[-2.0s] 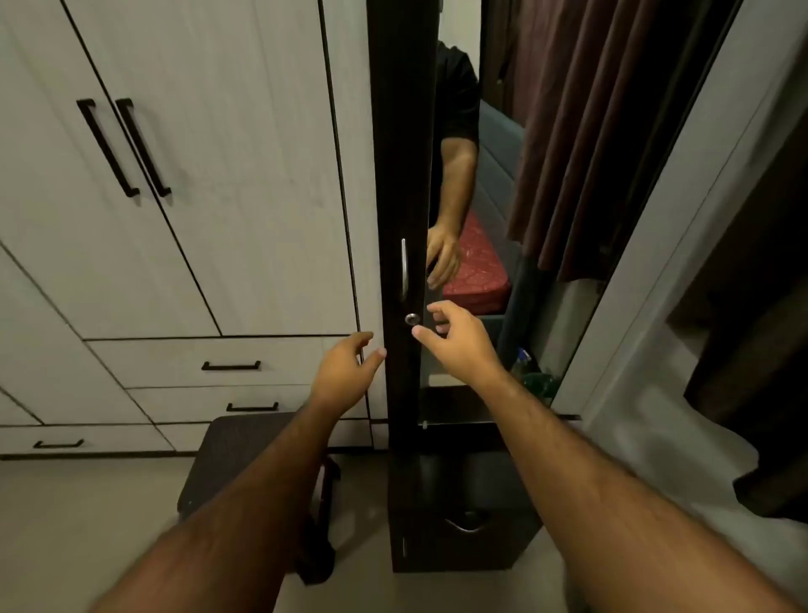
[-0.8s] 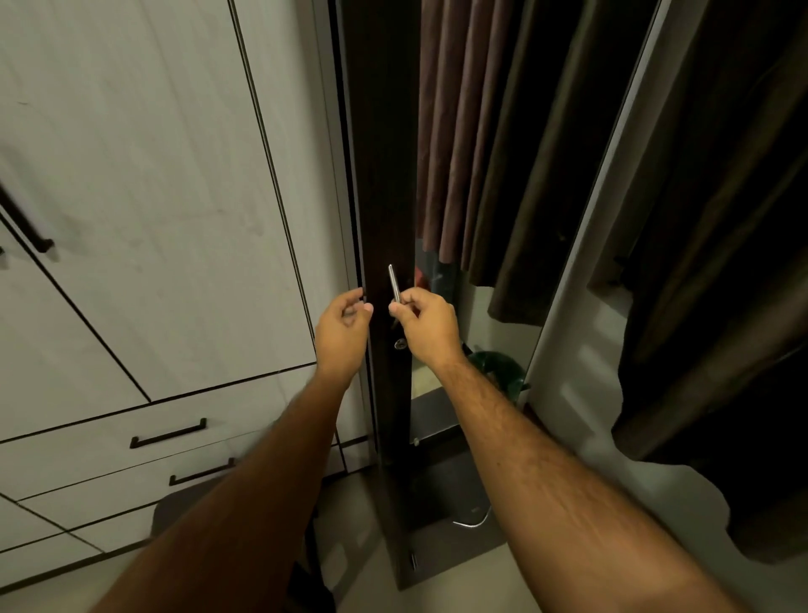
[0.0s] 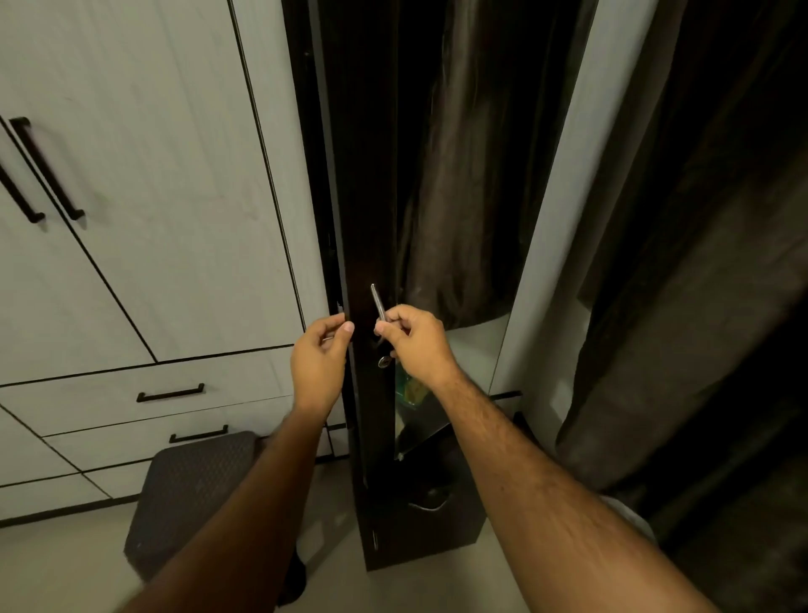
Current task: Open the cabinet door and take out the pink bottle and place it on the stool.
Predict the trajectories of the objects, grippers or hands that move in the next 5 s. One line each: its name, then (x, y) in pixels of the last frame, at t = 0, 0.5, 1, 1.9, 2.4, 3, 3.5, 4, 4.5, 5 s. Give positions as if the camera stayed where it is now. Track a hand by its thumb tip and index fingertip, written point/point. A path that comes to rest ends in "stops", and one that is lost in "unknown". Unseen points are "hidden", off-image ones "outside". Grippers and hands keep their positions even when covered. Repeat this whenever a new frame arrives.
dark mirrored cabinet door: (436, 221) (450, 239) (518, 262) (634, 233) (647, 229) (723, 192) stops
pink bottle: hidden hidden (430, 8) (430, 8) (430, 8) (430, 8) (430, 8) (430, 8) (431, 2) outside
left hand: (347, 324)/(342, 313) (397, 367)/(392, 355) (510, 422)/(510, 406) (691, 440)/(685, 400) (633, 385)/(623, 346) (446, 259)/(436, 229) (383, 153)/(379, 115) outside outside outside
right hand: (379, 322)/(378, 328) (429, 353)/(424, 360) (540, 390)/(530, 392) (700, 383)/(677, 377) outside/(788, 366) (497, 245)/(499, 248) (435, 148)/(449, 129) outside (442, 2)/outside outside

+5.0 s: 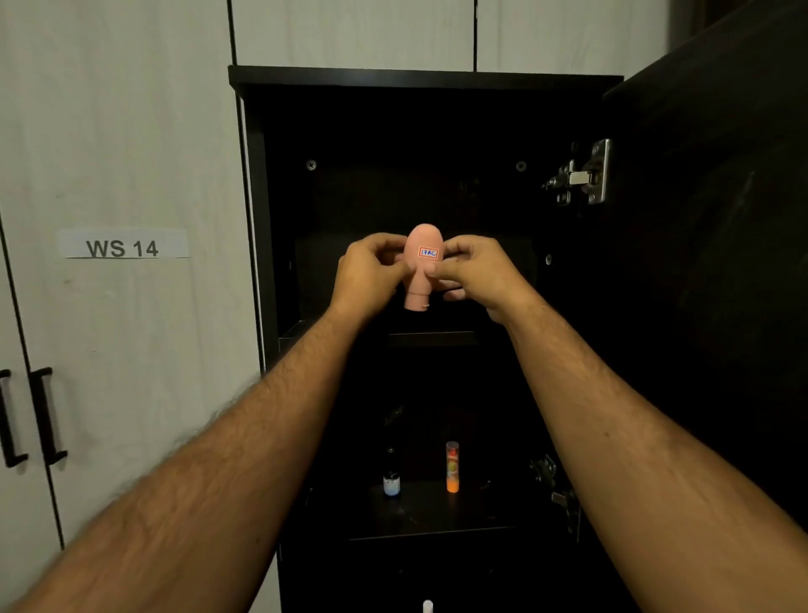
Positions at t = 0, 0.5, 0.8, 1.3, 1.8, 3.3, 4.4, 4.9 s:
pink bottle: (422, 265) (327, 304) (211, 420) outside outside outside outside outside
left hand: (412, 260)/(407, 238) (311, 299)/(312, 274) (186, 418)/(197, 390) outside outside outside outside outside
right hand: (424, 268)/(429, 253) (337, 304)/(336, 292) (216, 415)/(222, 403) outside outside outside outside outside

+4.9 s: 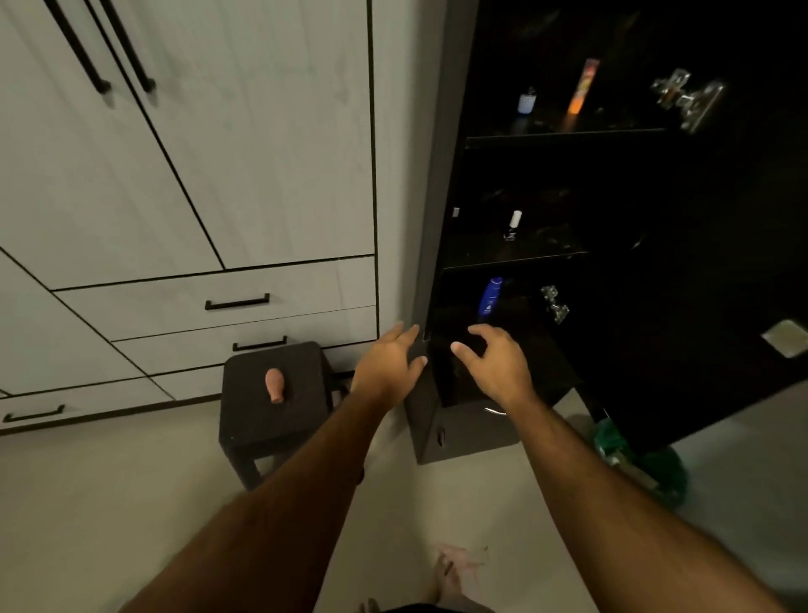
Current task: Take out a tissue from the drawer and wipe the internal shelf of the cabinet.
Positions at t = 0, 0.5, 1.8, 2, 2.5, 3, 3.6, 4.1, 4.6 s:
dark drawer with silver handle: (490, 411) (490, 411) (490, 411) (490, 411) (490, 411) (498, 411) (516, 414) (530, 431) (546, 438)
left hand: (423, 354)/(414, 320) (493, 334)/(483, 294) (556, 377)/(539, 349) (541, 402)/(529, 382) (519, 449)/(510, 420) (507, 442)/(501, 413) (508, 417)/(503, 416) (525, 472)/(518, 470) (535, 479)/(527, 474)
right hand: (456, 343)/(471, 325) (543, 330)/(558, 308) (589, 369)/(591, 354) (569, 400)/(568, 388) (527, 435)/(519, 415) (519, 427)/(508, 411) (533, 410)/(534, 416) (551, 462)/(549, 461) (546, 454)/(544, 450)

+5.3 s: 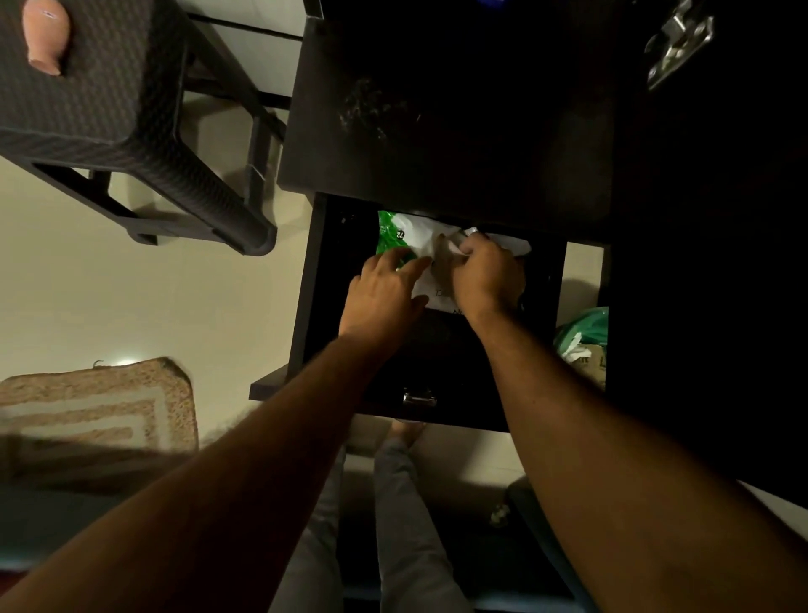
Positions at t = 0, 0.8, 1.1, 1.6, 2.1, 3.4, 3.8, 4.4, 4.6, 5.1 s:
dark drawer with silver handle: (427, 329) (427, 329) (427, 329) (427, 329) (427, 329) (427, 329) (437, 339) (437, 318) (436, 287) (468, 253)
white tissue: hidden (469, 254) (473, 276) (449, 270) (415, 267) (404, 261) (409, 349) (401, 371) (409, 331) (404, 254)
left hand: (424, 296)/(426, 248) (430, 285)/(427, 246) (431, 225)/(448, 269) (439, 251)/(437, 255) (395, 236)/(397, 237) (383, 235)/(395, 238) (389, 330)/(409, 329) (387, 348)/(397, 348) (391, 307)/(398, 308) (383, 236)/(380, 232)
right hand: (464, 250)/(462, 244) (482, 270)/(488, 266) (511, 245)/(522, 239) (475, 265)/(481, 284) (446, 271)/(444, 272) (440, 291)/(446, 279) (459, 381)/(460, 382) (465, 406)/(463, 398) (469, 364)/(467, 360) (482, 289)/(480, 266)

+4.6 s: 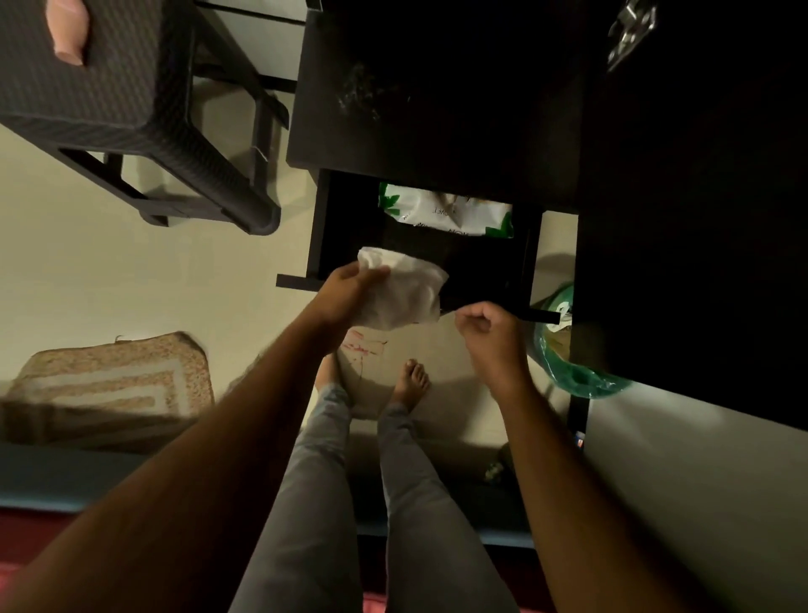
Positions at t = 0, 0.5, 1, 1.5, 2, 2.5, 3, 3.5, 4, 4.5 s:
dark drawer with silver handle: (424, 249) (452, 221) (454, 213) (440, 215) (440, 215) hidden hidden hidden hidden hidden
white tissue: (401, 288) (397, 222) (406, 205) outside hidden hidden hidden hidden hidden hidden
left hand: (386, 267)/(392, 268) (378, 206)/(376, 203) (398, 178)/(396, 183) unknown
right hand: (455, 318)/(453, 314) (466, 253)/(465, 234) (462, 220)/(480, 192) outside unknown

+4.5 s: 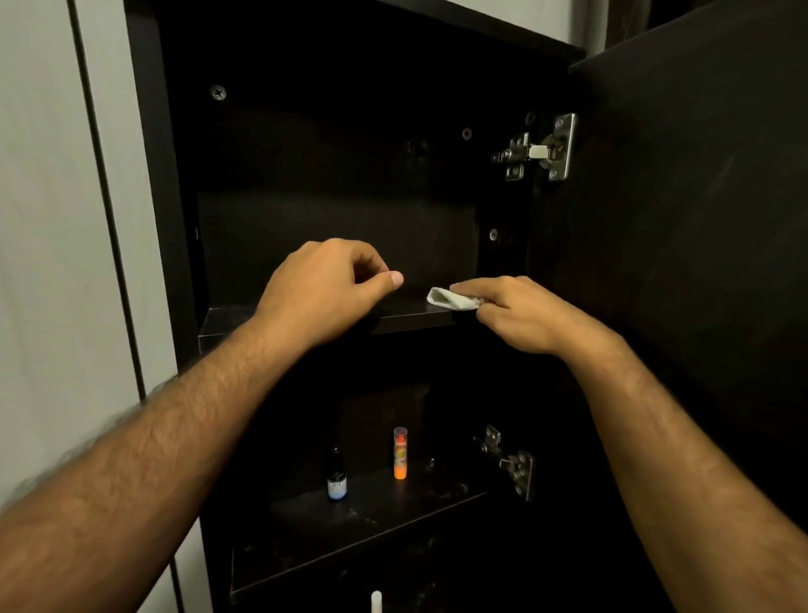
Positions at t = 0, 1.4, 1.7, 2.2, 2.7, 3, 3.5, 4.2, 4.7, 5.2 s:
white tissue: (453, 300) (445, 292) (448, 288) (441, 294) (445, 296) (407, 298) (397, 304) (400, 303) (381, 298) (320, 301)
left hand: (405, 273)/(394, 274) (417, 369)/(397, 305) (415, 373)/(395, 307) (414, 377)/(396, 310) (412, 371)/(399, 286) (379, 357)/(369, 270) (348, 368)/(337, 267) (317, 327)/(308, 251) (227, 283)/(171, 184) (190, 288)/(133, 195)
right hand: (478, 304)/(446, 288) (424, 339)/(444, 279) (422, 246)/(450, 283) (410, 252)/(448, 291) (435, 256)/(448, 290) (411, 288)/(412, 290) (394, 280)/(393, 296) (382, 278)/(397, 297) (368, 280)/(382, 302) (315, 290)/(329, 307)

